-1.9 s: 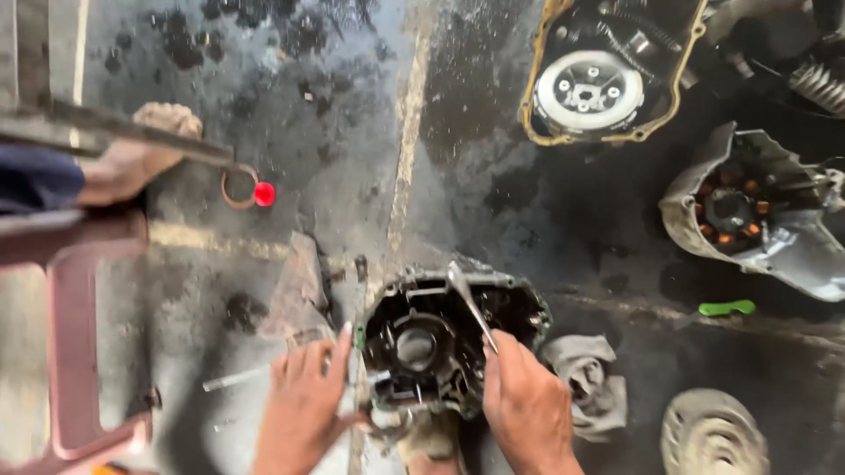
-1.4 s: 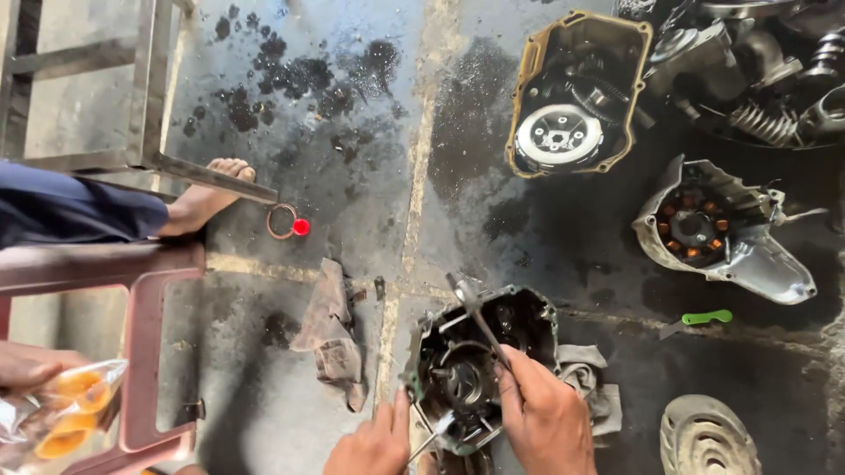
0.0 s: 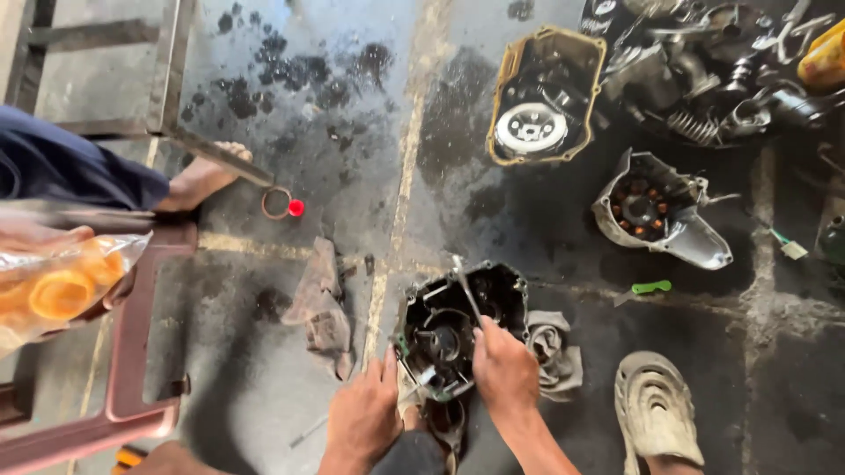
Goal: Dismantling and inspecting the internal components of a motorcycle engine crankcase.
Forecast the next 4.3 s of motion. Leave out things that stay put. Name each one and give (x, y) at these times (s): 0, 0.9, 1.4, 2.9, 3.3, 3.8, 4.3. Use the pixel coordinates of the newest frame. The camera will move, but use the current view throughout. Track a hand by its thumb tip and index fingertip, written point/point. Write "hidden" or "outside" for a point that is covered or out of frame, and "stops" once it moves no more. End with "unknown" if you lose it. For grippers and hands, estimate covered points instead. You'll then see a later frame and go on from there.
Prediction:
steel open-ended wrench: (478, 314) (528, 304) (514, 288) (530, 292) (519, 295) stops
right hand: (482, 329)/(485, 313) (518, 308)/(521, 301) (513, 307)/(515, 304) (519, 303)/(524, 302) (521, 303)/(527, 308) (519, 303)/(527, 312) (517, 305)/(524, 315)

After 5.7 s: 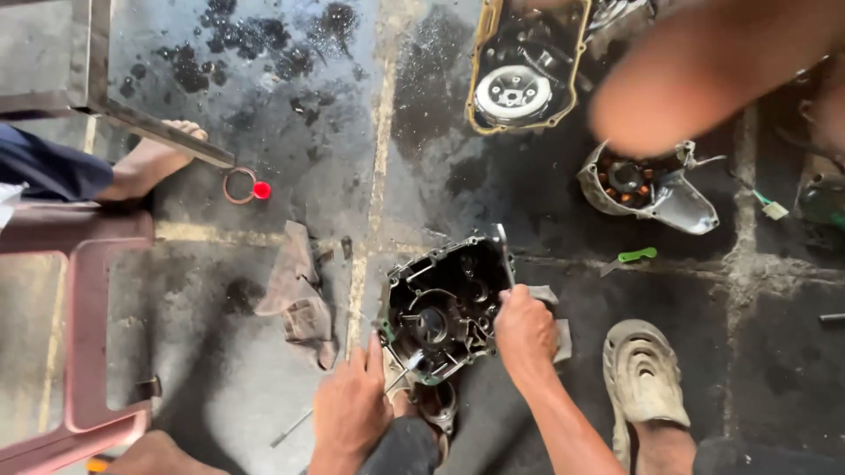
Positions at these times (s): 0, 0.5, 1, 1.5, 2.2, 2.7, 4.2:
steel open-ended wrench: (511, 282) (486, 289) (519, 317) (486, 290) (443, 295) (440, 291) (431, 291)
right hand: (501, 295)/(508, 305) (492, 294)/(504, 306) (514, 311)/(517, 313) (493, 297)/(492, 304) (449, 293)/(454, 305) (457, 297)/(451, 296) (443, 292)/(445, 291)

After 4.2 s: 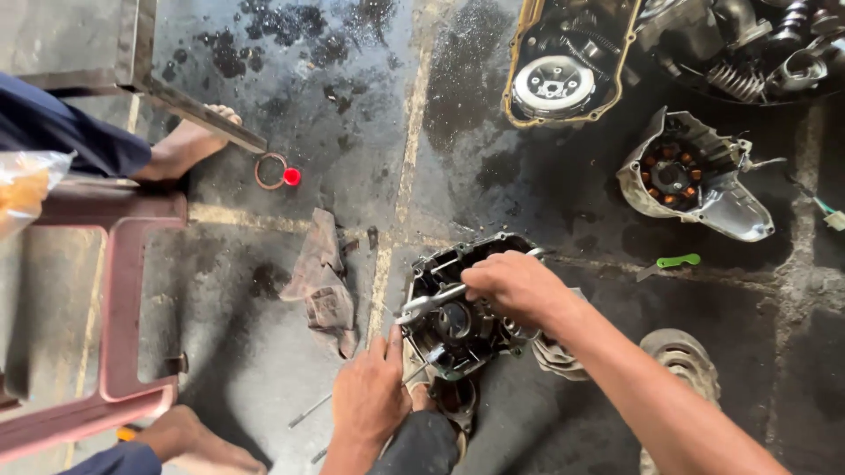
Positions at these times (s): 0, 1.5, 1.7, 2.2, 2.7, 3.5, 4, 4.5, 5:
steel open-ended wrench: (463, 288) (442, 284) (450, 285) (454, 329) (474, 305) (464, 322) (476, 307) (468, 311) (466, 312)
left hand: (410, 386)/(396, 323) (399, 381)/(395, 327) (397, 377)/(392, 324) stops
right hand: (476, 289)/(478, 288) (465, 286)/(464, 290) (467, 296)/(466, 298) (468, 331)/(466, 329) (483, 321)/(480, 317) (479, 327)/(479, 324) (485, 320)/(483, 318) (497, 328)/(486, 317) (470, 322)/(479, 317)

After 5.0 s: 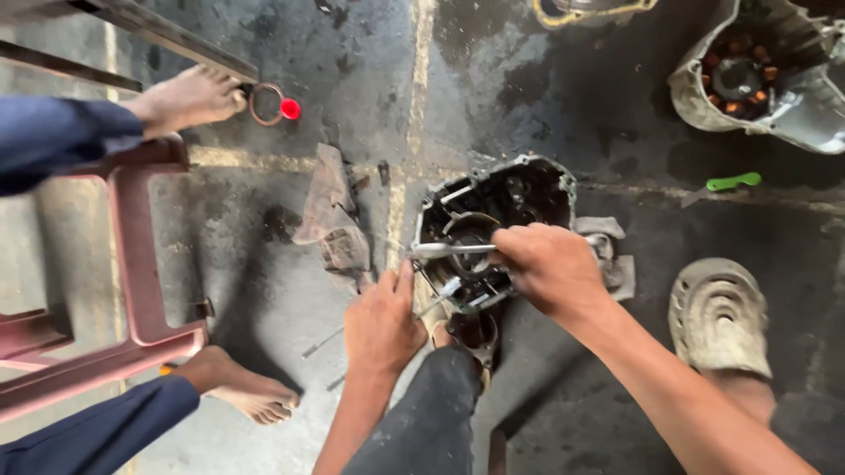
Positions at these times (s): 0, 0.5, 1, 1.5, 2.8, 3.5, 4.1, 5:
steel open-ended wrench: (490, 248) (493, 235) (484, 240) (549, 208) (493, 202) (482, 227) (474, 219) (479, 225)
left hand: (414, 313)/(409, 261) (417, 313)/(405, 257) (408, 308)/(404, 255) (437, 259)/(409, 267) (428, 257)/(411, 262) (434, 259)/(415, 261) (432, 252)/(413, 258) (436, 259)/(416, 262)
right hand: (495, 260)/(505, 254) (495, 255)/(497, 253) (492, 250)/(503, 246) (552, 223)/(552, 221) (511, 225)/(497, 188) (502, 235)/(491, 191) (485, 234)/(479, 200) (491, 237)/(481, 203)

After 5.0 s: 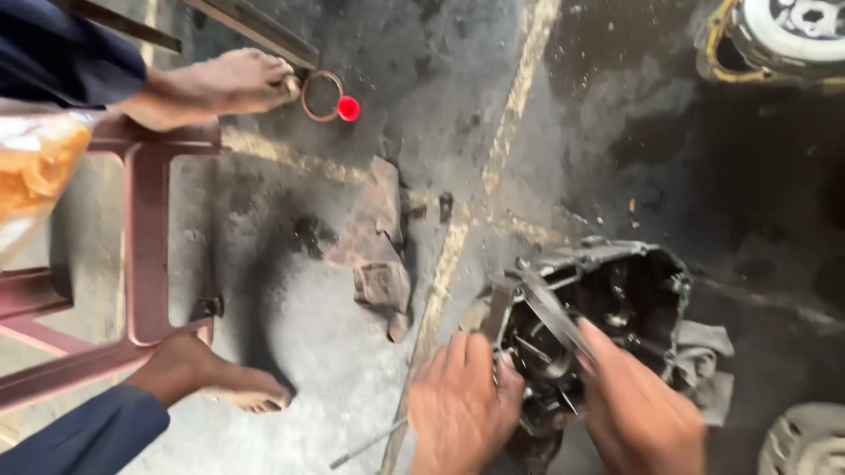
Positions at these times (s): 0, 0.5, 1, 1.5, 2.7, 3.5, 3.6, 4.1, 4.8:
steel open-ended wrench: (577, 346) (565, 348) (598, 368) (594, 373) (575, 325) (630, 307) (586, 303) (641, 310) (663, 300)
right hand: (588, 363)/(589, 322) (601, 370)/(595, 332) (621, 376)/(630, 345) (589, 375)/(590, 335) (592, 333)/(588, 318) (596, 316)/(591, 316) (595, 319)/(591, 318) (669, 317)/(654, 315) (646, 317)/(632, 324)

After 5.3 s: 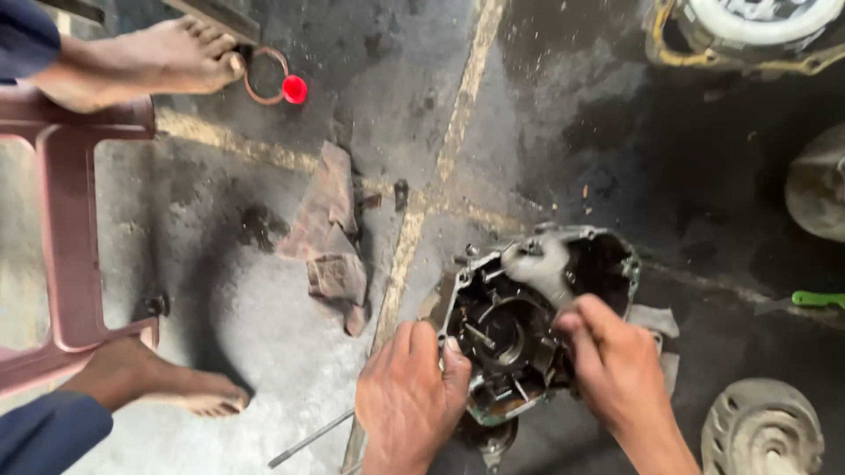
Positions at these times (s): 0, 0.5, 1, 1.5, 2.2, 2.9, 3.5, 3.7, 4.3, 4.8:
steel open-ended wrench: (570, 313) (724, 304) (717, 297) stops
dirty brownish rag: (327, 236) (327, 236) (327, 236) (327, 236) (327, 236) (327, 236) (339, 244) (370, 216) (625, 248) (494, 329)
left hand: (457, 350)/(434, 354) (456, 346)/(433, 350) (453, 352)/(428, 357) (452, 352)/(428, 359) (450, 358)/(430, 356) (451, 354)/(427, 360) (348, 250)/(324, 234) (371, 221)/(372, 221) (567, 332)/(566, 273) (427, 371)/(440, 319)
right hand: (598, 314)/(589, 306) (719, 303)/(735, 294) (552, 253)/(548, 235) (570, 206)/(575, 195) (553, 276)/(533, 249) (546, 177)/(544, 169) (616, 202)/(608, 183) (565, 222)/(570, 177) (614, 271)/(611, 221) (490, 351)/(495, 313)

